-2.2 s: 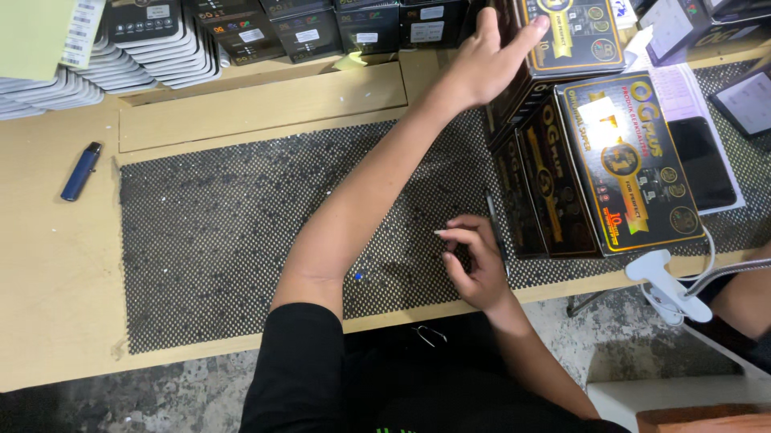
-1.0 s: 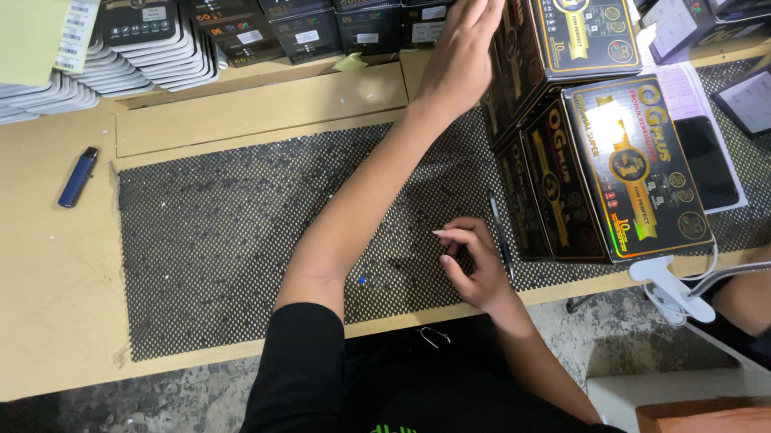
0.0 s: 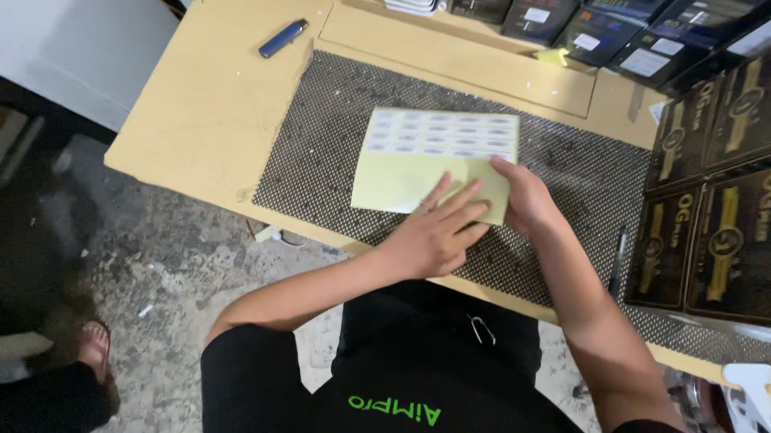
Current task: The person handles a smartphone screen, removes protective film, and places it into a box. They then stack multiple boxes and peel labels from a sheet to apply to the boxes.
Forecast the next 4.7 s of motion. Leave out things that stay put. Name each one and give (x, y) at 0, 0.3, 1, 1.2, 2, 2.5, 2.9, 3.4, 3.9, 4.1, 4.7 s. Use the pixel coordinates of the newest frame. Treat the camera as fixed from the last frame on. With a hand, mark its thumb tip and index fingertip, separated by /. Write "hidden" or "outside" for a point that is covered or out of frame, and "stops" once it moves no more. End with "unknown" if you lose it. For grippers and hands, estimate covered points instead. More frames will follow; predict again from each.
yellow barcode label sheet: (436, 165) (425, 167) (420, 148) (412, 148) (418, 166) stops
stack of black OG Super boxes: hidden hidden hidden hidden outside outside outside outside outside outside (459, 116)
left hand: (466, 247)/(488, 232) (448, 253)/(459, 231) (444, 238)/(448, 218) (454, 235)/(460, 219) (715, 154)/(678, 156) (757, 73)/(706, 89) outside outside unknown
right hand: (488, 159)/(480, 168) (476, 173)/(491, 155) (502, 190)/(507, 165) (535, 215)/(534, 192) outside outside outside outside outside (770, 290)/outside (468, 222)/(492, 152)

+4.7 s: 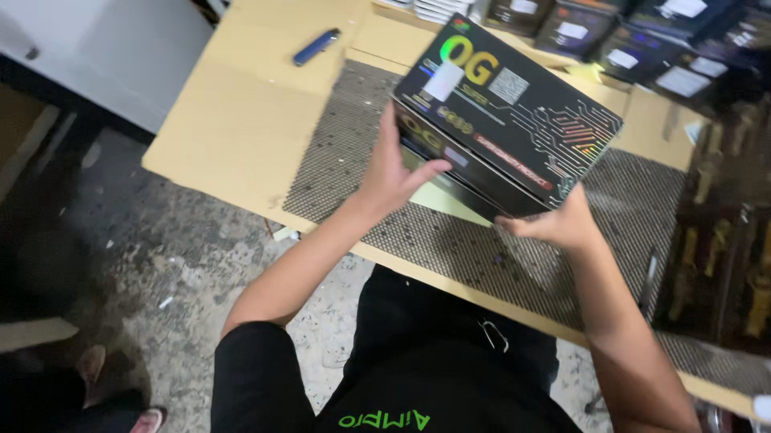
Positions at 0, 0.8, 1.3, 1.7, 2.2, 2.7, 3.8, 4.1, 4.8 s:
yellow barcode label sheet: (443, 198) (443, 198) (439, 165) (442, 162) (436, 148) (378, 182) (562, 286) (561, 272) (566, 271)
stack of black OG Super boxes: (500, 126) (632, 156) (622, 155) (625, 145) (591, 107) (562, 114) (507, 206) stops
left hand: (458, 173)/(409, 95) (553, 165)/(560, 104) (417, 128)/(421, 117) (412, 126)/(423, 108) (388, 114)/(404, 106) (370, 107)/(377, 96) (552, 282)/(563, 260) (567, 387)/(581, 389) (566, 333)/(561, 333)
right hand: (497, 230)/(526, 161) (586, 253)/(614, 213) (587, 230)/(638, 212) (616, 209)/(686, 200) (570, 146)/(662, 134) (549, 175)/(609, 138) (591, 322)/(630, 305) (602, 313)/(609, 303) (557, 325)/(583, 309)

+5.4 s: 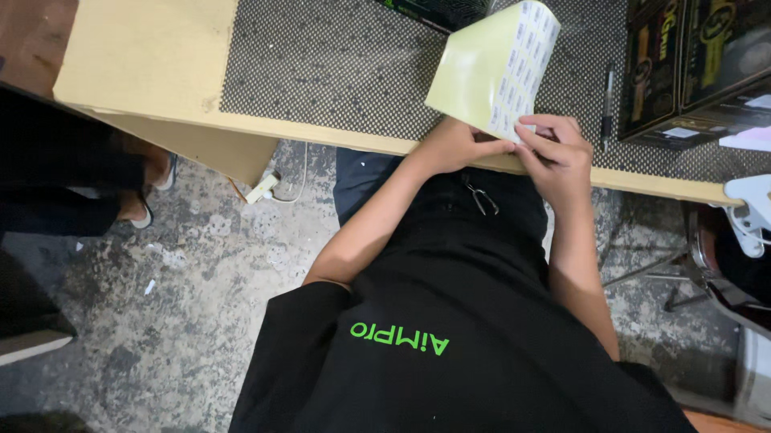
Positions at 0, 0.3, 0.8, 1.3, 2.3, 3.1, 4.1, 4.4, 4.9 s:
small bunch of white barcode labels: hidden hidden hidden (518, 146) (626, 190) (619, 188) (619, 191) (625, 190) (615, 194)
left hand: (518, 151)/(515, 122) (512, 154)/(516, 144) (509, 153)/(515, 138) (507, 163)/(510, 140) (505, 160)/(513, 137) (506, 159)/(516, 136) (508, 159)/(517, 139) (510, 157)/(518, 141) (516, 154)/(521, 142)
right hand: (513, 151)/(517, 137) (516, 148)/(512, 137) (513, 156)/(513, 137) (520, 156)/(525, 160) (616, 204)/(638, 190) (609, 206)/(613, 196) (623, 195)/(625, 199) (623, 198)/(624, 195) (594, 206)/(607, 188)

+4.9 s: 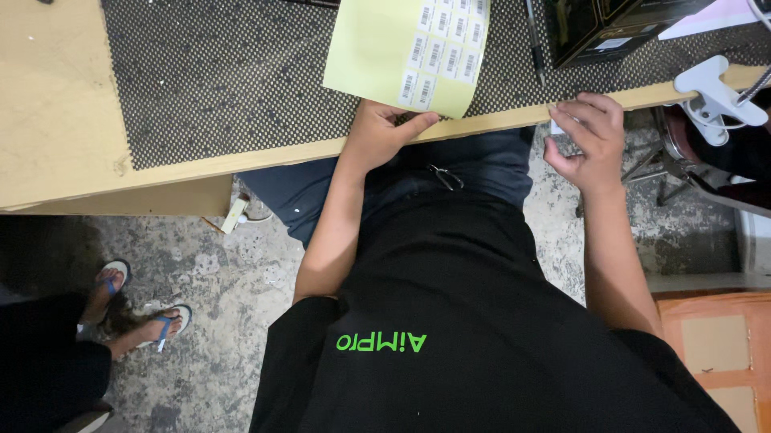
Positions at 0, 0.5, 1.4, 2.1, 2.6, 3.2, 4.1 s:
yellow barcode label sheet: (407, 48) (408, 47) (398, 55) (380, 68) (385, 65) (392, 75) (395, 72)
small bunch of white barcode labels: hidden hidden hidden hidden (441, 109) (545, 104) (546, 121)
left hand: (441, 120)/(442, 106) (440, 123)/(440, 107) (435, 144)/(422, 85) (430, 119)/(430, 93) (434, 129)/(436, 109) (429, 124)/(427, 95) (435, 125)/(430, 97)
right hand: (543, 142)/(550, 120) (545, 151)/(552, 123) (443, 106)/(448, 67) (436, 118)/(432, 100) (442, 128)/(445, 113) (535, 117)/(540, 102) (538, 131)/(559, 98)

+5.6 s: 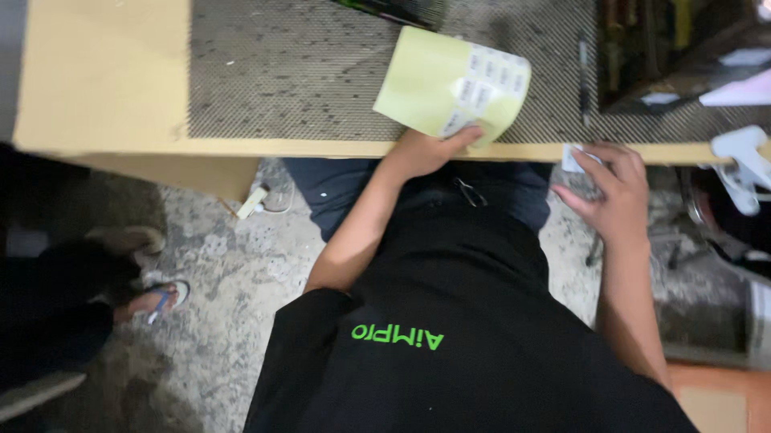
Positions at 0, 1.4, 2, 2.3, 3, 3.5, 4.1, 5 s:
yellow barcode label sheet: (452, 87) (400, 67) (399, 86) (398, 81) (406, 98) (418, 74) (405, 78) (408, 83)
small bunch of white barcode labels: hidden hidden hidden hidden (462, 96) (546, 108) (562, 150) (550, 152)
left hand: (479, 139)/(478, 104) (443, 121)/(448, 88) (438, 120)/(443, 89) (435, 120)/(438, 87) (440, 129)/(451, 117) (436, 129)/(445, 115) (427, 121)/(423, 88) (430, 121)/(430, 90)
right hand: (553, 189)/(575, 158) (467, 97)/(464, 72) (469, 96)/(453, 85) (465, 101)/(454, 88) (476, 110)/(472, 94) (555, 114)/(560, 116) (547, 160)/(563, 139) (544, 162)/(543, 153)

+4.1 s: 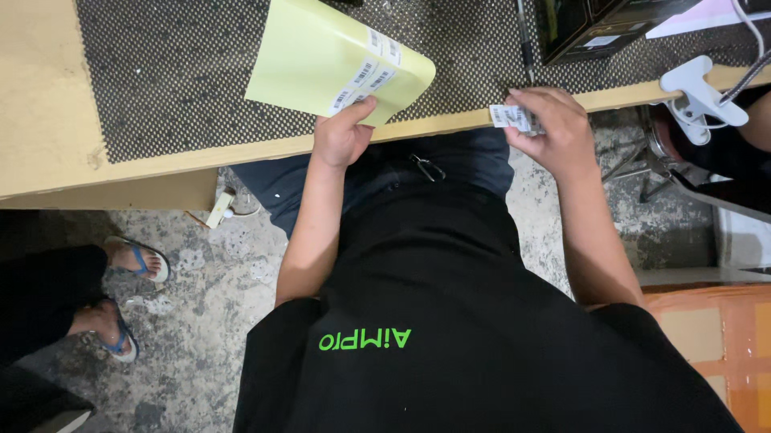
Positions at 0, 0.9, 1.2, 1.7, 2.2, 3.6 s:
yellow barcode label sheet: (337, 60) (341, 65) (338, 63) (393, 87) (414, 94) (400, 138)
small bunch of white barcode labels: (511, 117) (500, 120) (495, 124) (495, 124) (495, 124) hidden
left hand: (371, 104)/(359, 68) (374, 103)/(367, 69) (374, 104)/(367, 72) (400, 179)/(402, 160) (363, 163)/(413, 134) (368, 177)/(372, 179)
right hand: (501, 127)/(513, 102) (499, 129)/(495, 120) (476, 165)/(486, 131) (455, 108)/(451, 55) (476, 117)/(487, 88) (469, 171)/(474, 131)

